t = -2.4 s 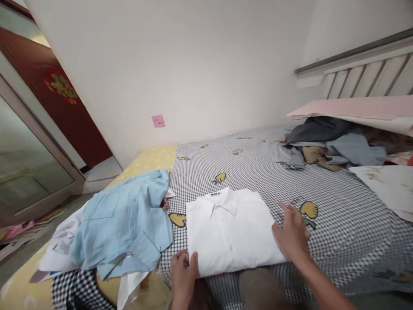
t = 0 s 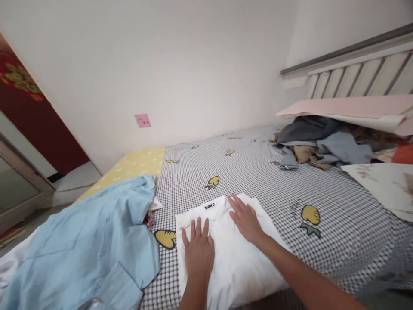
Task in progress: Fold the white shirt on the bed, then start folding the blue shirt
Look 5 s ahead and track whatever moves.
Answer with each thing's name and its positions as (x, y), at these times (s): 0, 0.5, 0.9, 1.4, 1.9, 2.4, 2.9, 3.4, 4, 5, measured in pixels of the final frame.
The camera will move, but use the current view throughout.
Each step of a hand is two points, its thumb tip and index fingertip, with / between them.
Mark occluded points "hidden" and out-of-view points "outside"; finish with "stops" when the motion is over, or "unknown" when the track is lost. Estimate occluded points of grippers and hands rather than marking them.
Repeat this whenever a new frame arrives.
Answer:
left hand: (207, 236)/(208, 220) (209, 236)/(210, 222) (189, 217)/(190, 217) (193, 215)/(189, 214) (192, 212)/(191, 215) (191, 217)/(191, 216) (211, 235)/(209, 220) (211, 233)/(208, 219) (213, 234)/(208, 219) (214, 233)/(208, 219)
right hand: (231, 212)/(227, 198) (225, 218)/(223, 206) (225, 217)/(223, 206) (226, 216)/(222, 205) (225, 215)/(223, 204) (227, 216)/(224, 204) (226, 216)/(223, 203) (249, 224)/(241, 211) (249, 224)/(243, 212) (251, 223)/(245, 211)

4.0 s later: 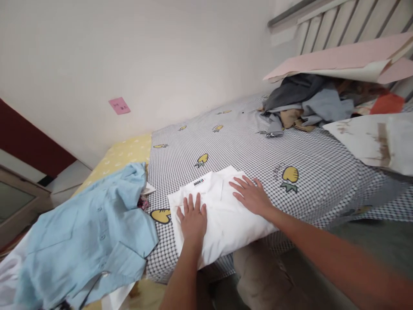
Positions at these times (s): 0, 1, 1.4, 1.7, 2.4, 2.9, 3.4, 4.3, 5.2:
left hand: (202, 206)/(197, 194) (204, 205)/(198, 194) (204, 206)/(198, 195) (204, 216)/(202, 205) (215, 245)/(218, 228) (211, 256)/(222, 237) (215, 262)/(225, 238) (179, 276)/(174, 263) (187, 270)/(192, 281)

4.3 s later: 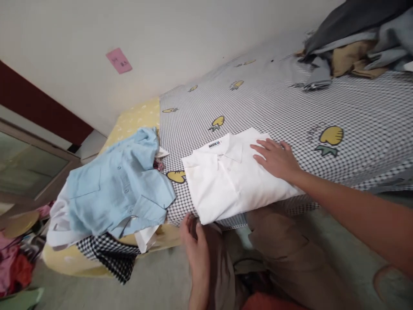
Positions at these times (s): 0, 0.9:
left hand: (195, 224)/(189, 214) (202, 220)/(206, 227)

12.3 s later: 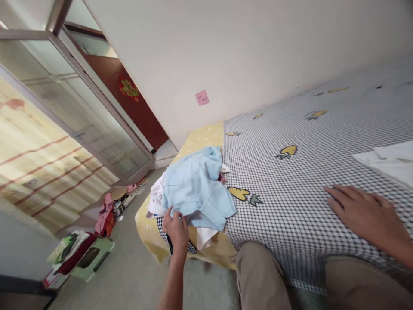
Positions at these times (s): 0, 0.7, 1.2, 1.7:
light blue shirt: (196, 188) (209, 196) (220, 202) (224, 204)

